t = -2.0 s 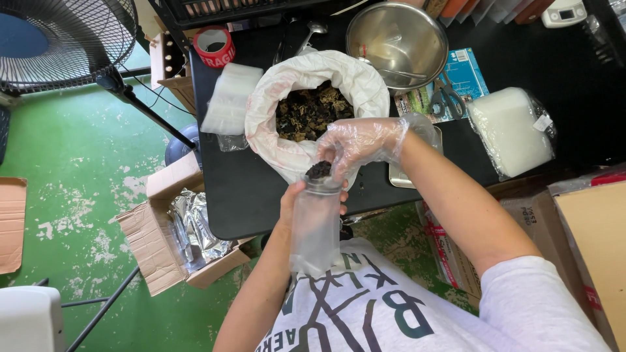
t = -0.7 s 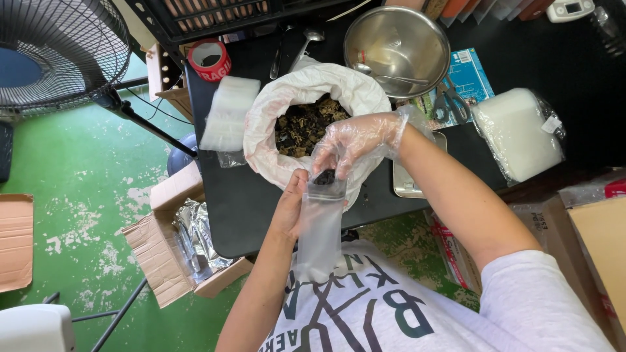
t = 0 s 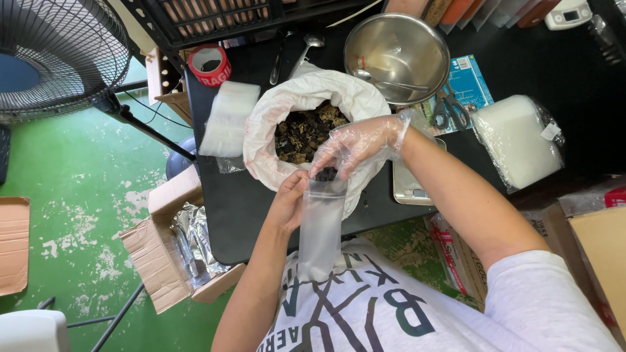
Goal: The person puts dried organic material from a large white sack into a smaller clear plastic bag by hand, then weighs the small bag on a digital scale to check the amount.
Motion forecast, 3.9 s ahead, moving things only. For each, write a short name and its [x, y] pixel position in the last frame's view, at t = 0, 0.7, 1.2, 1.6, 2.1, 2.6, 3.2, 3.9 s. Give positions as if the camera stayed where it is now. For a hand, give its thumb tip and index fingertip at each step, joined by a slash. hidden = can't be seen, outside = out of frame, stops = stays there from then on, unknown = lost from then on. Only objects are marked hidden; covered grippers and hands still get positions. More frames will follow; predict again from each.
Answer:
dark dried clump: [326, 177] [328, 180] [328, 186] [325, 191] [329, 197] [330, 204] [325, 206] [321, 206]
left hand: [306, 178]/[306, 183] [310, 176]/[308, 181] [311, 178]/[310, 183] [308, 183]/[305, 188] [315, 180]/[313, 186] [313, 198]/[311, 197] [305, 183]/[306, 190] [303, 174]/[304, 184]
right hand: [340, 187]/[308, 175] [344, 184]/[314, 178] [342, 198]/[313, 189] [336, 201]/[320, 193] [335, 196]/[337, 186] [330, 204]/[324, 196] [326, 201]/[310, 192] [323, 193]/[309, 191]

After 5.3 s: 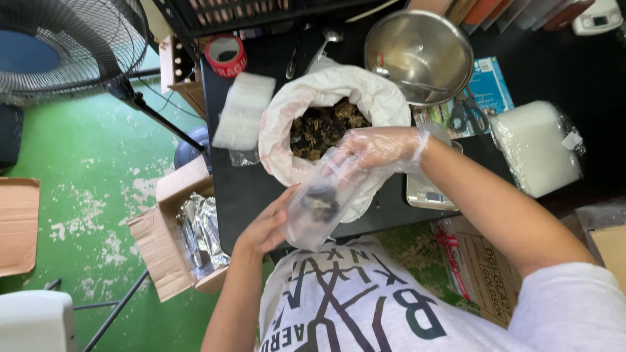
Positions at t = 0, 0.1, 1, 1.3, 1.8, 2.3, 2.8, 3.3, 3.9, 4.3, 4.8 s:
small clear plastic zip bag: [323, 199] [320, 179] [330, 162] [335, 144] [318, 132] [265, 105] [252, 120] [293, 150] [312, 161] [314, 170] [319, 173]
dark dried clump: [321, 203] [317, 184] [298, 166] [309, 146] [297, 132] [257, 134] [248, 149] [270, 171] [284, 170] [284, 174] hidden
brown and black dried clump: hidden hidden hidden hidden hidden hidden hidden [348, 111] [328, 156] [321, 181] [317, 183]
left hand: [286, 211]/[309, 185] [278, 191]/[289, 167] [300, 124]/[288, 132] [296, 124]/[288, 117] [305, 139]/[293, 119] [254, 128]/[242, 116] [229, 144]/[241, 134] [275, 172]/[266, 150] [295, 177]/[284, 148] [297, 178]/[286, 154] [301, 177]/[291, 155]
right hand: [343, 166]/[348, 179] [354, 149]/[353, 169] [349, 144]/[328, 141] [364, 153]/[341, 138] [332, 137]/[317, 137] [304, 132]/[304, 117] [308, 125]/[315, 125] [361, 104]/[358, 89] [342, 157]/[332, 147] [342, 173]/[326, 161] [344, 178]/[332, 170]

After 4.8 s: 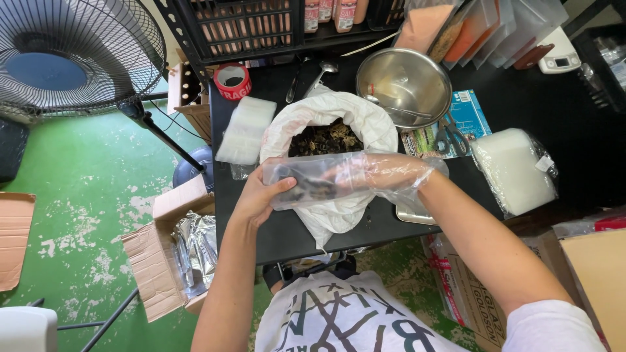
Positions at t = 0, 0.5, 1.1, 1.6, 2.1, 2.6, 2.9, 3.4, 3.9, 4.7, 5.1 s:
small clear plastic zip bag: [315, 180] [322, 179] [307, 152] [315, 152] [256, 144] [254, 162] [261, 156] [258, 157] [276, 154] stops
brown and black dried clump: [313, 187] [326, 188] hidden hidden hidden hidden hidden hidden hidden hidden hidden
left hand: [298, 185]/[290, 165] [306, 182]/[297, 162] [278, 135]/[264, 125] [303, 133]/[294, 122] [256, 134]/[257, 125] [254, 151]/[248, 143] [260, 140]/[255, 136] [258, 141]/[260, 140] [276, 141]/[277, 133] [289, 149]/[280, 136] [288, 143]/[277, 137]
right hand: [337, 182]/[327, 177] [345, 182]/[328, 174] [328, 173]/[318, 154] [329, 171]/[331, 156] [340, 144]/[334, 135] [300, 151]/[303, 141] [310, 156]/[314, 149] [330, 149]/[327, 137] [318, 153]/[317, 148] [308, 150]/[310, 119] [303, 168]/[306, 132]

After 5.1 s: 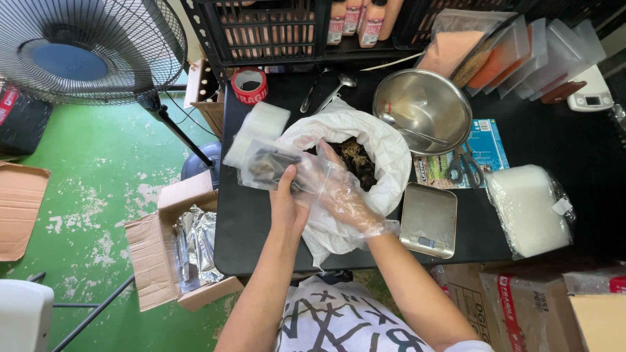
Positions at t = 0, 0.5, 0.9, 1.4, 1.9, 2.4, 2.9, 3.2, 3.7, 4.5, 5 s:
small clear plastic zip bag: [284, 170] [284, 175] [254, 175] [243, 190] [238, 194] [273, 177] [287, 179] [276, 175] [282, 177] [275, 177] [242, 172]
left hand: [295, 162]/[286, 153] [291, 163]/[290, 163] [256, 158]/[258, 163] [241, 170]/[243, 178] [235, 178]/[237, 182] [271, 163]/[274, 169] [293, 169]/[291, 164] [280, 166]/[280, 160] [291, 171]/[287, 164] [290, 171]/[284, 166] [251, 160]/[250, 159]
right hand: [308, 190]/[315, 153] [308, 189]/[301, 175] [321, 166]/[321, 162] [325, 166]/[332, 160] [324, 155]/[322, 150] [315, 194]/[312, 178] [320, 166]/[320, 159] [302, 193]/[305, 170] [291, 200]/[296, 187] [321, 171]/[313, 167] [329, 173]/[322, 168]

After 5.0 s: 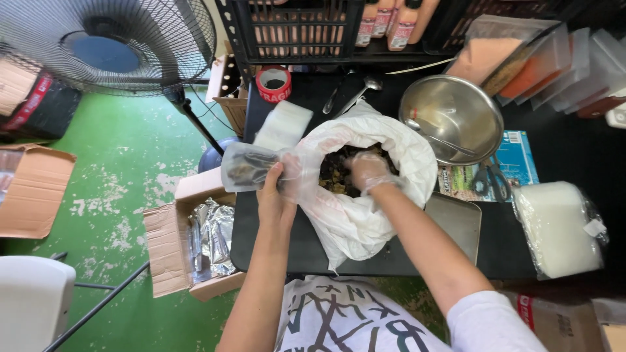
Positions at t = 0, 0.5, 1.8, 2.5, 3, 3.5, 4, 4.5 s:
small clear plastic zip bag: [269, 171] [285, 166] [347, 183] [433, 194] [486, 223] [479, 226] [479, 226] [475, 221]
left hand: [280, 160]/[278, 158] [295, 156]/[295, 160] [357, 177]/[356, 170] [448, 205]/[454, 201] [453, 246]/[452, 242] [343, 184]/[334, 165] [339, 187]/[335, 179] [422, 203]/[429, 195]
right hand: [353, 177]/[346, 171] [374, 169]/[370, 150] [371, 188]/[379, 179] [483, 211]/[477, 204] [504, 217]/[488, 211] [356, 197]/[358, 185] [383, 180]/[379, 181] [481, 222]/[477, 219]

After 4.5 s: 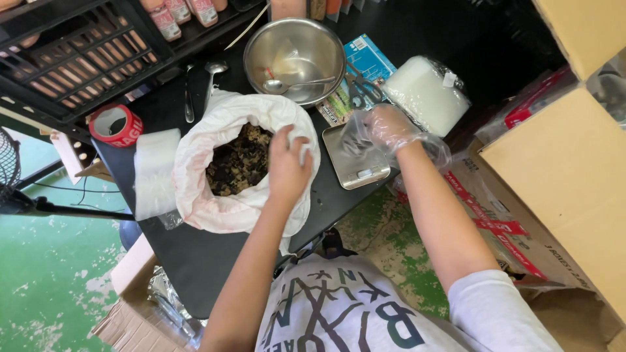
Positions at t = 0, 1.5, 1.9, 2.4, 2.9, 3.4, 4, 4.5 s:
small clear plastic zip bag: [360, 135] [357, 132] [357, 132] [352, 140] [358, 164] [347, 161] [279, 188] [220, 209]
left hand: [305, 151]/[305, 141] [355, 160]/[330, 132] [357, 155]/[329, 128] [357, 155]/[336, 127] [363, 171]/[356, 174] [351, 169]/[342, 171] [276, 201]/[278, 186] [228, 238]/[224, 212]
right hand: [363, 133]/[360, 133] [467, 126]/[461, 110] [434, 120]/[426, 108] [359, 126]/[357, 126] [365, 157]/[383, 152] [362, 142]/[373, 149] [287, 185]/[281, 176] [222, 167]/[214, 163]

